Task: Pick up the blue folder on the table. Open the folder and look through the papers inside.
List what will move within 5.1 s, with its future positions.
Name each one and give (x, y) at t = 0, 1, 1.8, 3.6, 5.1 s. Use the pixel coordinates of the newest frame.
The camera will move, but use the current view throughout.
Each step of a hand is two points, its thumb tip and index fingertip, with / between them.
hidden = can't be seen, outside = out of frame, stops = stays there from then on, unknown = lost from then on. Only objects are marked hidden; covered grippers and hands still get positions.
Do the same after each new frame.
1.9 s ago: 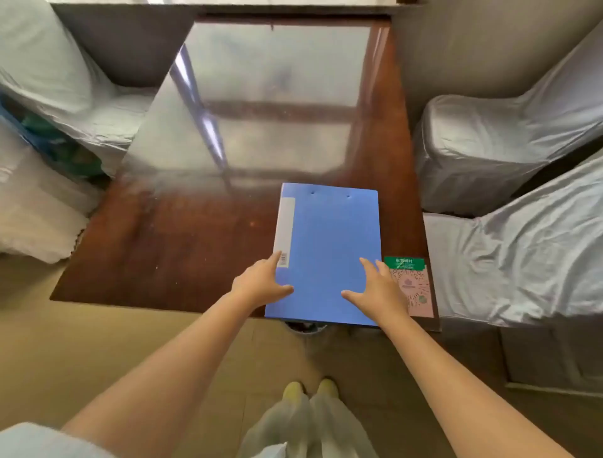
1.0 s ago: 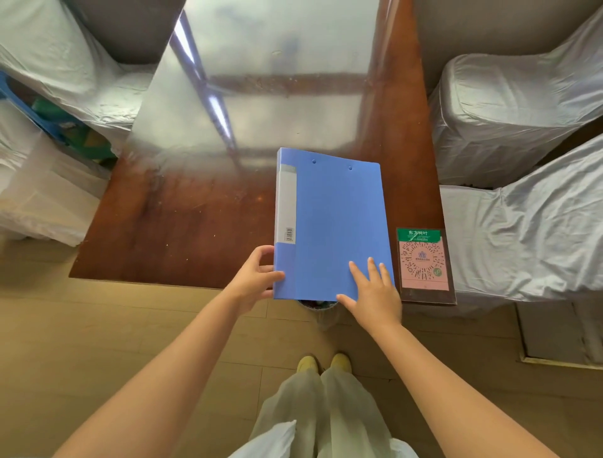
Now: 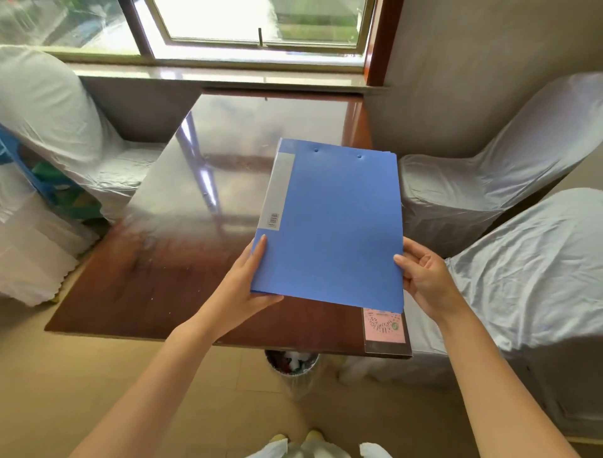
blue folder: (331, 223) (285, 214) (255, 193) (263, 194) (248, 192)
orange-bordered menu sheet: hidden (355, 212) (340, 200) (225, 188) (205, 184)
orange-bordered menu sheet: hidden hidden hidden (356, 200) (344, 195)
left hand: (281, 294)/(267, 227) (264, 276)/(269, 272) (240, 280)/(242, 253) (262, 293)/(261, 273) (242, 292)/(234, 271)
right hand: (393, 253)/(383, 235) (408, 252)/(411, 226) (399, 276)/(408, 216) (362, 244)/(379, 201) (448, 219)/(435, 192)

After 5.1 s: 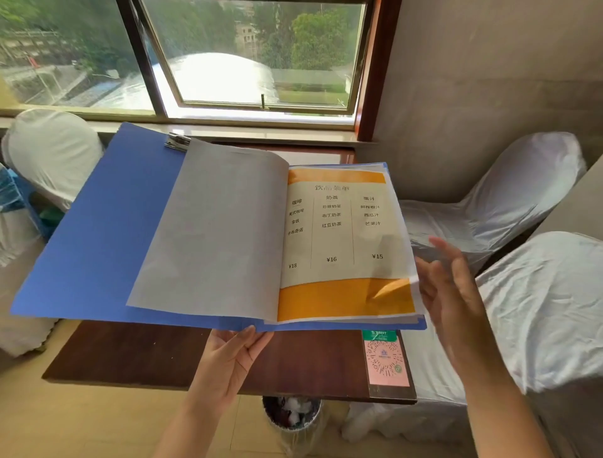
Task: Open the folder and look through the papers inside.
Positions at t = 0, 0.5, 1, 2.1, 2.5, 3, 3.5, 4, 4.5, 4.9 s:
blue folder: (259, 238) (264, 242) (298, 255) (279, 245) (280, 243) (274, 244) (285, 250) (283, 248) (277, 241) (267, 234)
orange-bordered menu sheet: (221, 231) (208, 218) hidden hidden hidden hidden hidden hidden hidden hidden
orange-bordered menu sheet: (344, 241) (283, 204) (265, 231) (238, 239) (237, 236) (231, 238) (195, 247) hidden hidden hidden
white menu sheet with drink photos: hidden (355, 246) (401, 265) (367, 250) (367, 247) (356, 247) (277, 211) (255, 232) (243, 230) (232, 224)
left hand: (252, 332)/(245, 311) (253, 318)/(266, 301) (282, 352)/(280, 318) (264, 337)/(260, 308) (264, 333)/(258, 301) (263, 334)/(257, 301) (277, 322)/(286, 310) (275, 337)/(281, 316) (261, 330)/(256, 298) (250, 329)/(246, 293)
right hand: (434, 262)/(422, 239) (228, 325)/(223, 275) (304, 187)/(319, 168) (427, 313)/(438, 249) (433, 318)/(421, 285) (410, 284)/(436, 252) (243, 334)/(265, 271) (261, 323)/(254, 289) (423, 274)/(420, 246) (412, 278)/(417, 241)

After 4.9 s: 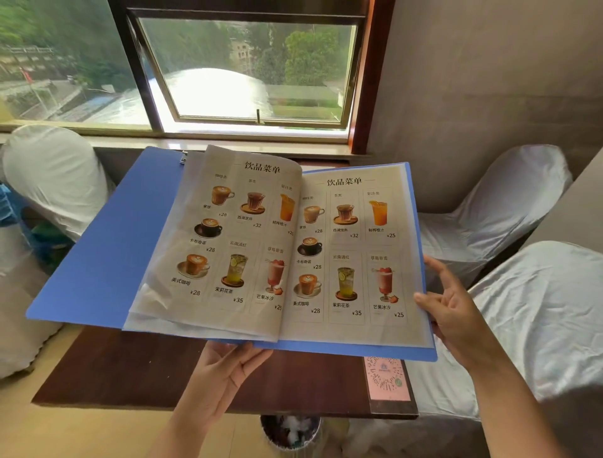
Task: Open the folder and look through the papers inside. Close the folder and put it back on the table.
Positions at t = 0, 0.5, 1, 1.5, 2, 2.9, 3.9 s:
blue folder: (266, 250) (261, 273) (305, 283) (302, 272) (307, 291) (309, 340) (309, 336)
left hand: (249, 347)/(244, 310) (205, 306)/(249, 306) (236, 315)/(248, 317) (234, 311)/(242, 300) (248, 323)/(256, 314) (260, 367)/(249, 347) (281, 421)/(287, 390)
right hand: (410, 292)/(413, 255) (389, 306)/(394, 270) (381, 311)/(384, 274) (372, 309)/(367, 288) (363, 321)/(363, 307) (350, 371)/(359, 352) (347, 427)/(339, 391)

